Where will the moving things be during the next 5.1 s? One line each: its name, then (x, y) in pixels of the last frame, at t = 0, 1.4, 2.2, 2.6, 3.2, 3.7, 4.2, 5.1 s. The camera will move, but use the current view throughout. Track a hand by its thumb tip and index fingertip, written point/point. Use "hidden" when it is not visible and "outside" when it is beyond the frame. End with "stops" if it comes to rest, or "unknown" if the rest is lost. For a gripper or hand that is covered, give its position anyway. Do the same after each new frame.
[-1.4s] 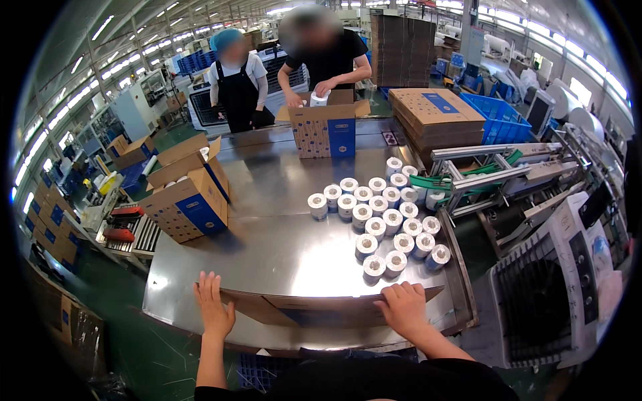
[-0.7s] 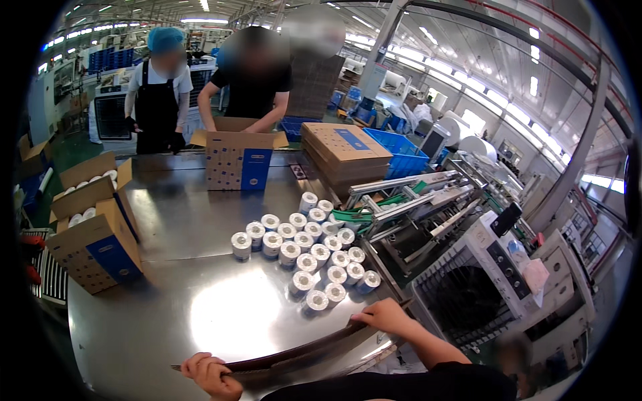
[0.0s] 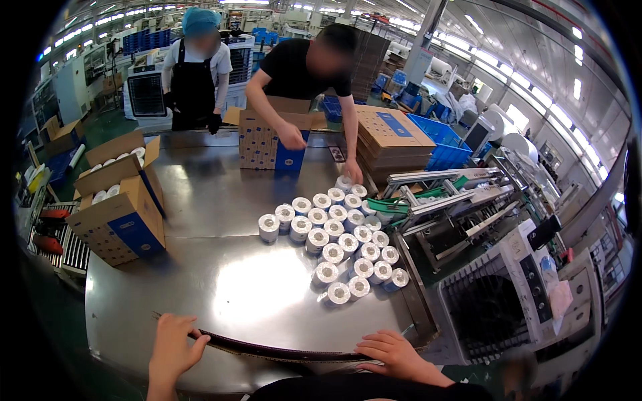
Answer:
brown cardboard box with blue print: (286, 353) (280, 341) (285, 335) (290, 333) (304, 345) (298, 348) (267, 344) (341, 338)
left hand: (208, 339)/(196, 334) (170, 320)/(171, 336) (267, 387)/(257, 361) (265, 360)/(247, 364) (261, 320)/(247, 302) (271, 337)/(255, 311) (188, 313)/(182, 293) (259, 337)/(250, 326)
right hand: (360, 362)/(357, 348) (366, 317)/(384, 315) (317, 326)/(325, 326) (339, 311)/(334, 322) (354, 346)/(368, 314) (338, 326)/(355, 298) (332, 320)/(337, 317) (260, 376)/(257, 353)

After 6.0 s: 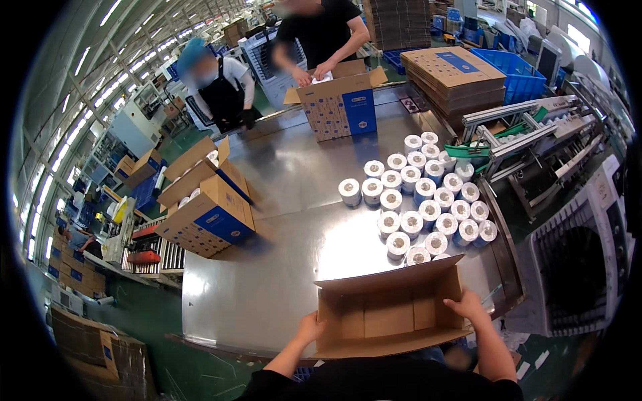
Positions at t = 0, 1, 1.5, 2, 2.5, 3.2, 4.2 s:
brown cardboard box with blue print: (389, 313) (391, 292) stops
wrapped toilet paper roll: (389, 223) (389, 223) (389, 223) (391, 207) (366, 219) (336, 292) hidden
wrapped toilet paper roll: (398, 244) (398, 244) (398, 244) (399, 237) (381, 241) (333, 324) (323, 327)
wrapped toilet paper roll: (435, 244) (435, 244) (435, 244) (434, 234) (445, 232) (373, 296) (349, 304)
wrapped toilet paper roll: (441, 256) (441, 256) (441, 256) (434, 256) (453, 257) (380, 324) (348, 325)
wrapped toilet paper roll: (411, 223) (411, 223) (411, 223) (411, 223) (411, 223) (411, 223) (395, 222)
wrapped toilet paper roll: hidden hidden hidden hidden (454, 241) (454, 241) (451, 254)
left hand: (329, 319)/(322, 314) (393, 259)/(390, 242) (403, 256)/(401, 244) (396, 253)/(398, 241) (381, 242)/(373, 233) (333, 320)/(340, 315) (393, 223)/(391, 215)
right hand: (449, 303)/(462, 292) (448, 270)/(448, 252) (442, 274)/(438, 253) (439, 273)/(437, 254) (452, 265)/(446, 246) (379, 324)/(374, 306) (452, 249)/(467, 245)

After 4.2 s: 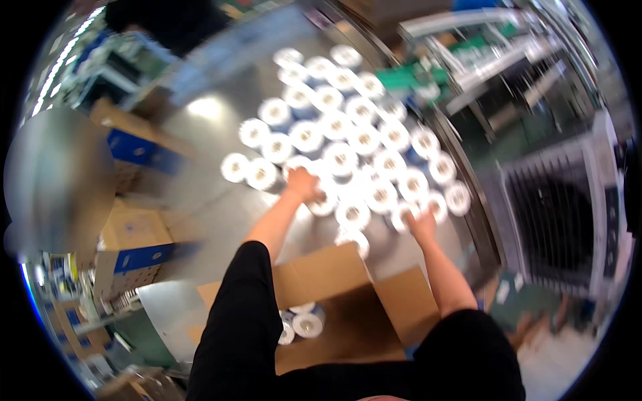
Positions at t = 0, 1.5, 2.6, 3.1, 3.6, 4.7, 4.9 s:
wrapped toilet paper roll: (298, 169) (320, 292) (322, 291) (320, 305) stops
wrapped toilet paper roll: (321, 198) (331, 318) (333, 316) (332, 322) stops
wrapped toilet paper roll: (433, 208) (357, 301) (360, 300) (361, 301) (362, 302) stops
wrapped toilet paper roll: (405, 217) (350, 277) (352, 276) (350, 277) (354, 278) stops
left hand: (319, 196)/(314, 182) (333, 309)/(336, 299) (335, 308)/(338, 297) (346, 316)/(345, 310) (324, 264)/(319, 259) (315, 256)/(313, 254) (316, 256)/(314, 253)
right hand: (406, 214)/(425, 203) (355, 301)/(353, 282) (359, 304)/(355, 277) (358, 306)/(354, 279) (361, 305)/(356, 277) (360, 307)/(356, 282) (360, 308)/(355, 282)

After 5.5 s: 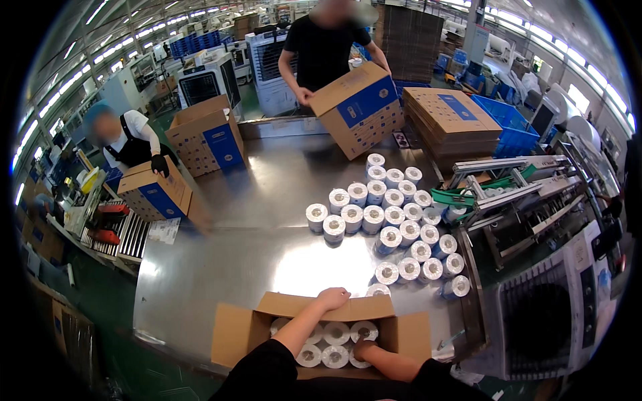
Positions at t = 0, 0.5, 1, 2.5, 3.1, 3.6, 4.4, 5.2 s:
wrapped toilet paper roll: (387, 273) (387, 273) (386, 276) (278, 337) stops
wrapped toilet paper roll: (378, 292) (378, 292) (381, 302) (278, 361) stops
wrapped toilet paper roll: (409, 269) (409, 269) (407, 277) (313, 335) stops
wrapped toilet paper roll: (432, 269) (432, 269) (433, 275) (310, 362) stops
wrapped toilet paper roll: (317, 216) (317, 216) (317, 216) (317, 216) (313, 225) (325, 309) (339, 329) (343, 333)
wrapped toilet paper roll: (334, 228) (334, 228) (334, 228) (334, 228) (332, 241) (355, 323) (340, 358) (342, 361)
wrapped toilet paper roll: (420, 252) (420, 252) (420, 252) (420, 252) (416, 266) (435, 287) (371, 351) (374, 353)
wrapped toilet paper roll: (429, 235) (429, 235) (429, 235) (429, 235) (430, 246) (455, 268) (373, 323) (376, 325)
left hand: (350, 295)/(346, 295) (360, 301)/(362, 295) (379, 303)/(387, 292) (310, 237)/(310, 229) (331, 241)/(324, 232) (334, 304)/(344, 295) (343, 353)/(347, 346) (344, 355)/(348, 350)
right hand: (358, 356)/(363, 334) (402, 284)/(403, 283) (407, 276)/(430, 276) (417, 264)/(424, 255) (418, 268)/(429, 247) (449, 293)/(461, 277) (373, 348)/(375, 325) (373, 352)/(377, 331)

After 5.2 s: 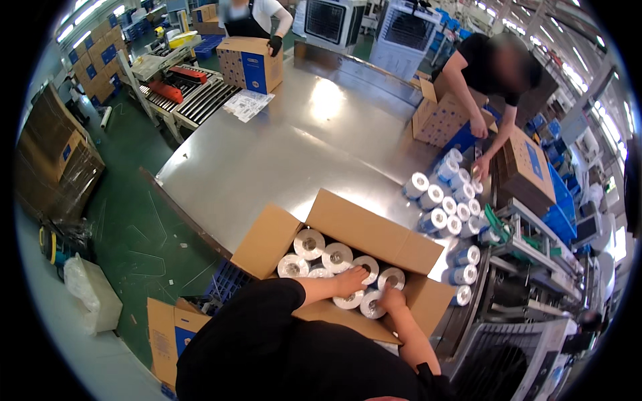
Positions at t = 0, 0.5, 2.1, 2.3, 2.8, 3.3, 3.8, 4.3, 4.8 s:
brown cardboard box with blue print: (343, 273) (343, 273) (343, 273) (343, 273) (343, 273) (343, 273) (343, 273) (361, 270) (360, 274)
wrapped toilet paper roll: (365, 270) (362, 278) (388, 270) stops
wrapped toilet paper roll: (348, 295) (344, 304) (374, 296) stops
wrapped toilet paper roll: (374, 305) (366, 314) (407, 300) (407, 300) (407, 300) (407, 300) (407, 300) (402, 300) (401, 302)
wrapped toilet paper roll: (391, 281) (385, 291) (413, 277) stops
wrapped toilet paper roll: (434, 221) (434, 221) (430, 234) (458, 223) (339, 278) (319, 274) stops
wrapped toilet paper roll: (451, 226) (451, 226) (443, 214) (471, 197) (347, 252) (339, 241) stops
wrapped toilet paper roll: (465, 275) (465, 275) (461, 273) (450, 288) (472, 288) (405, 261) (369, 253) stops
wrapped toilet paper roll: (460, 296) (460, 296) (446, 287) (432, 301) (451, 298) (392, 304) (354, 287) stops
left hand: (354, 290)/(360, 287) (348, 301)/(358, 297) (430, 228)/(432, 225) (445, 210)/(449, 202) (332, 270)/(326, 260) (322, 264)/(331, 260) (326, 266)/(336, 261) (309, 250)/(305, 228) (304, 251)/(302, 234)
right hand: (375, 303)/(388, 286) (370, 313)/(381, 297) (445, 290)/(461, 277) (432, 301)/(447, 290) (452, 297)/(465, 291) (393, 299)/(397, 265) (362, 278)/(365, 261) (420, 276)/(432, 253) (430, 277)/(435, 254)

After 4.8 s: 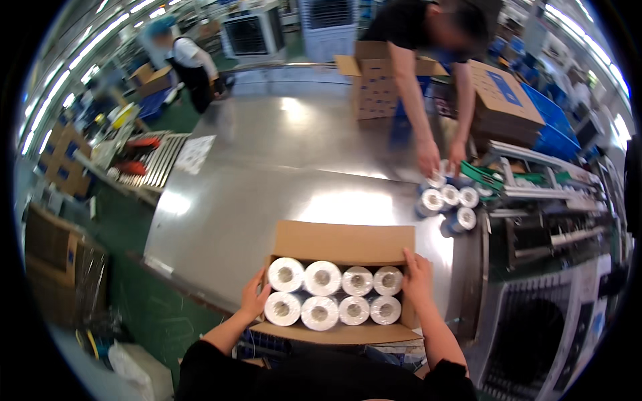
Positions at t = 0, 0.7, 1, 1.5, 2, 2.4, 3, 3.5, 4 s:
left hand: (269, 287)/(263, 271) (293, 270)/(290, 249) (292, 267)/(288, 247) (295, 267)/(292, 249) (293, 267)/(289, 248) (293, 268)/(290, 249) stops
right hand: (410, 275)/(407, 250) (404, 265)/(403, 244) (402, 261)/(403, 238) (406, 261)/(405, 241) (404, 261)/(402, 240) (403, 264)/(403, 241) (402, 268)/(404, 245) stops

